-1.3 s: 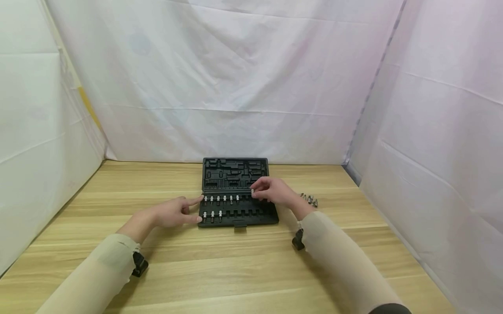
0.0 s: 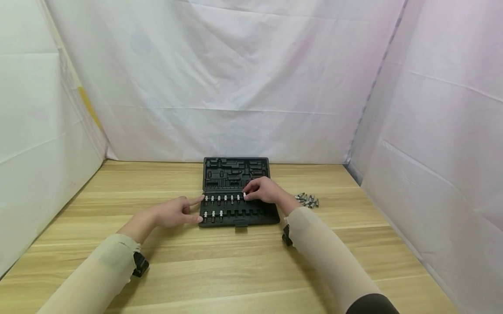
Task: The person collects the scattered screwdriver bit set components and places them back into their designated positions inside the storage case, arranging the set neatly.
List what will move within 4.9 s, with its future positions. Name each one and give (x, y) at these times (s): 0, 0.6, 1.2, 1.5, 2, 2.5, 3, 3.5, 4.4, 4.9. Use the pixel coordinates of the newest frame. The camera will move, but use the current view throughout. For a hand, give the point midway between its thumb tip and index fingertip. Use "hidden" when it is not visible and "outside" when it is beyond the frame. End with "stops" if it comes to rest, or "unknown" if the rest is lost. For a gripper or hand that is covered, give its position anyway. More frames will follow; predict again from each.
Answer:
right hand: (244, 196) (244, 198) (244, 198) (244, 199) (244, 200) (245, 198) (250, 197) (267, 195) (313, 199) (320, 206)

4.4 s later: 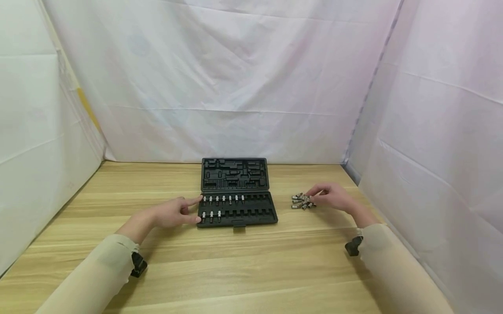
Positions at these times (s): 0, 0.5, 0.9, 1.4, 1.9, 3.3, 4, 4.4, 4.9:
silver screwdriver bit socket: hidden (315, 203) (316, 204) (319, 204) (299, 198) (255, 194) (248, 195) stops
right hand: (310, 198) (317, 205) (319, 207) (321, 206) (300, 199) (255, 195) (247, 196) stops

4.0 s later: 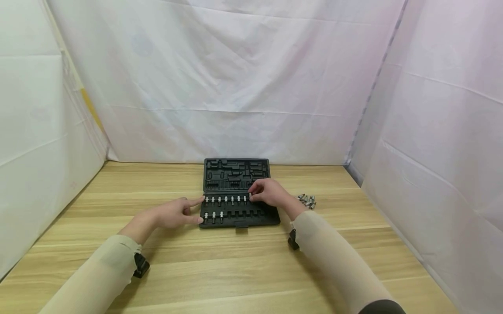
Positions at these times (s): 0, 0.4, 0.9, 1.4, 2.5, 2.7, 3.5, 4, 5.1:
right hand: (250, 197) (250, 198) (251, 198) (250, 199) (248, 193) (248, 193) (250, 190) (283, 187) (317, 211)

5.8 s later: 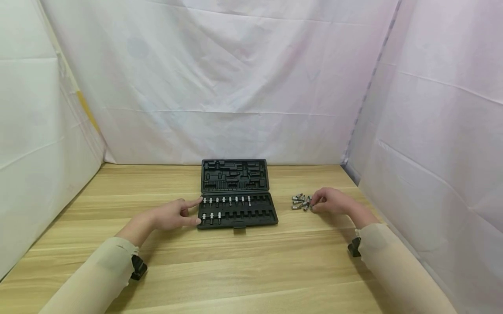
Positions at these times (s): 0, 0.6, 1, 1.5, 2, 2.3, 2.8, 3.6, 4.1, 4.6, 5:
silver screwdriver bit socket: (311, 206) (296, 195) (284, 193) (274, 194) (263, 192) (260, 193) (255, 196) stops
right hand: (314, 209) (296, 196) (285, 193) (275, 195) (263, 192) (259, 194) (254, 196) (255, 199) (255, 198) (254, 191) (254, 192)

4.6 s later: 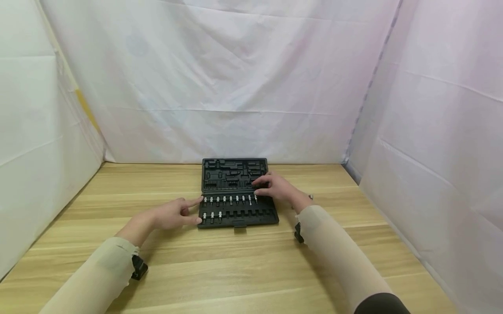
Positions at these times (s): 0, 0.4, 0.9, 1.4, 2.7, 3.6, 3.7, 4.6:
right hand: (254, 190) (254, 191) (254, 192) (254, 192) (254, 192) (286, 191) (292, 194) (310, 211)

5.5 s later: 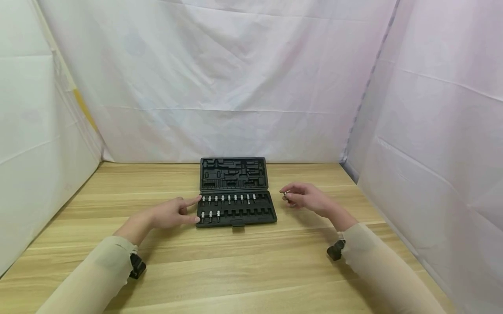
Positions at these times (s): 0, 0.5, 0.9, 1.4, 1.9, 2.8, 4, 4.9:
silver screwdriver bit socket: (285, 196) (272, 191) (264, 193) (260, 196) stops
right hand: (285, 195) (272, 190) (263, 192) (260, 194) (260, 195) (260, 196) (259, 194) (300, 190)

